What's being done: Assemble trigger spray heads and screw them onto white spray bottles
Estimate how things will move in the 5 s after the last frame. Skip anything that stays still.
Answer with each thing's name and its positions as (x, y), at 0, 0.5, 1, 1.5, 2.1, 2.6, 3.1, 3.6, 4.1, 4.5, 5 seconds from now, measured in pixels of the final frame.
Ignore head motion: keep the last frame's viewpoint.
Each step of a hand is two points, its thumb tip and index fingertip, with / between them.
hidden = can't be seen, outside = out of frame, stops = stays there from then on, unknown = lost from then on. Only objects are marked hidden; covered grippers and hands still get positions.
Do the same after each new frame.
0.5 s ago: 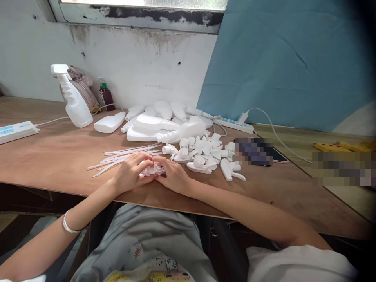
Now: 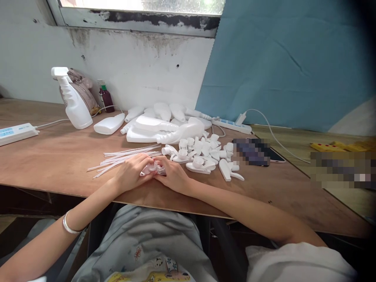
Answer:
thin white dip tube: hidden hidden hidden hidden hidden hidden (116, 163) (99, 124) (98, 134) (98, 134) (128, 119)
left hand: (154, 171)/(153, 167) (154, 174)/(149, 172) (154, 174)/(149, 171) (154, 173)/(152, 169) (151, 172)/(154, 168) (119, 163)/(114, 167) (114, 161)/(109, 166) (141, 158)/(138, 158) (141, 158)/(139, 157) (141, 158)/(140, 158) (155, 159)/(152, 155)

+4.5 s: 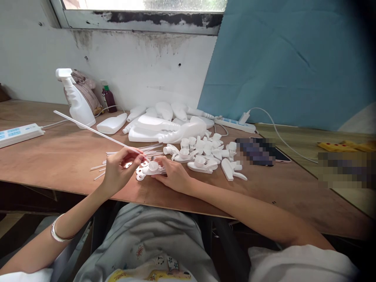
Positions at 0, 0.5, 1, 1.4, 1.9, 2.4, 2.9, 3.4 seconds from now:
thin white dip tube: (100, 133) (130, 118) (127, 118) (119, 123) (104, 140) (111, 132) (121, 128) (122, 126)
left hand: (143, 157)/(141, 157) (156, 158)/(153, 155) (157, 156)/(152, 156) (157, 159)/(151, 156) (155, 159)/(145, 158) stops

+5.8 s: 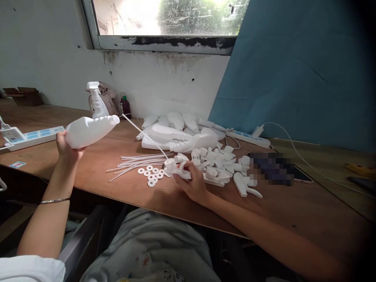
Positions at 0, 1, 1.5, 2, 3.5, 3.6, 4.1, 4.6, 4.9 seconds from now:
white trigger spray head: (176, 169) (178, 166) (184, 167) (187, 173) (186, 175) (186, 175) (190, 176) stops
white plastic bottle: (90, 131) (93, 134) (137, 141) hidden (135, 135) (135, 134) (137, 131) stops
thin white dip tube: (145, 135) (136, 140) hidden hidden hidden hidden hidden hidden hidden
left hand: (69, 131)/(74, 127) (68, 126)/(74, 125) (115, 123)/(118, 125) unknown

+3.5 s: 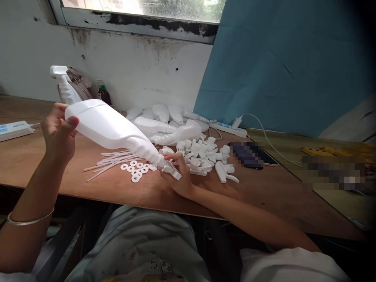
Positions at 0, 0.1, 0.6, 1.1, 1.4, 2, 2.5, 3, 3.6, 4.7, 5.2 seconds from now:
white plastic bottle: (108, 128) (107, 127) (108, 124) (112, 124) (112, 127) (104, 136) (110, 130) (110, 134) (117, 130) (112, 142) (110, 140)
left hand: (79, 121)/(74, 114) (78, 122)/(73, 115) (75, 125)/(73, 104) (92, 132)/(79, 111) (88, 127)/(85, 116) (64, 108)/(72, 114) (78, 126)/(76, 110) (73, 113)/(78, 116) (91, 128)/(86, 115) (84, 121)/(88, 124) (78, 136)/(79, 125)

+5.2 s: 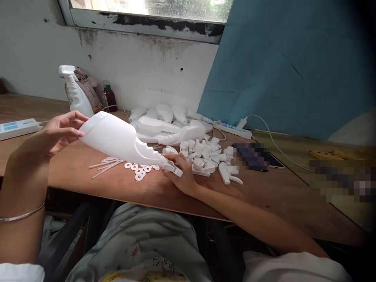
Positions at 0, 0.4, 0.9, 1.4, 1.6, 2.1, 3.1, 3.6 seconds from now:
white trigger spray head: (171, 167) (174, 166) (171, 169) (170, 171) (167, 172) (171, 165) (74, 69) (86, 77)
white plastic bottle: (115, 139) (111, 135) (111, 134) (115, 142) (114, 144) (104, 147) (91, 128) (96, 128)
left hand: (85, 133)/(86, 123) (83, 126)/(82, 116) (90, 126)/(83, 113) (98, 118)/(92, 128) (100, 120)/(91, 130) (158, 172)/(183, 162) (103, 81)/(82, 65) (105, 103)/(93, 95)
right hand: (162, 170)/(163, 157) (160, 170)/(160, 160) (158, 172)/(158, 165) (157, 178)/(155, 168) (157, 176)/(156, 170) (160, 170)/(161, 167) (164, 163)/(158, 172) (159, 169)/(157, 175)

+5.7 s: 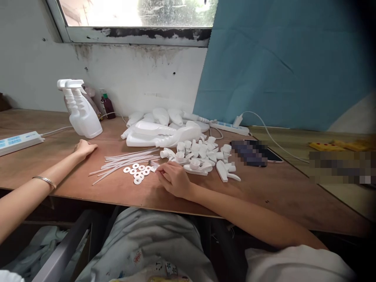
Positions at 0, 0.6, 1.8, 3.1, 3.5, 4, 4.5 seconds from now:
white trigger spray head: (179, 159) (179, 160) (156, 178) (150, 182) (150, 181) (148, 185) (148, 185)
right hand: (158, 172)/(157, 175) (171, 164)/(166, 153) (150, 185)/(150, 171) (157, 182)/(151, 176) (154, 181)/(152, 179) (154, 183)/(153, 183) (153, 183)/(152, 182)

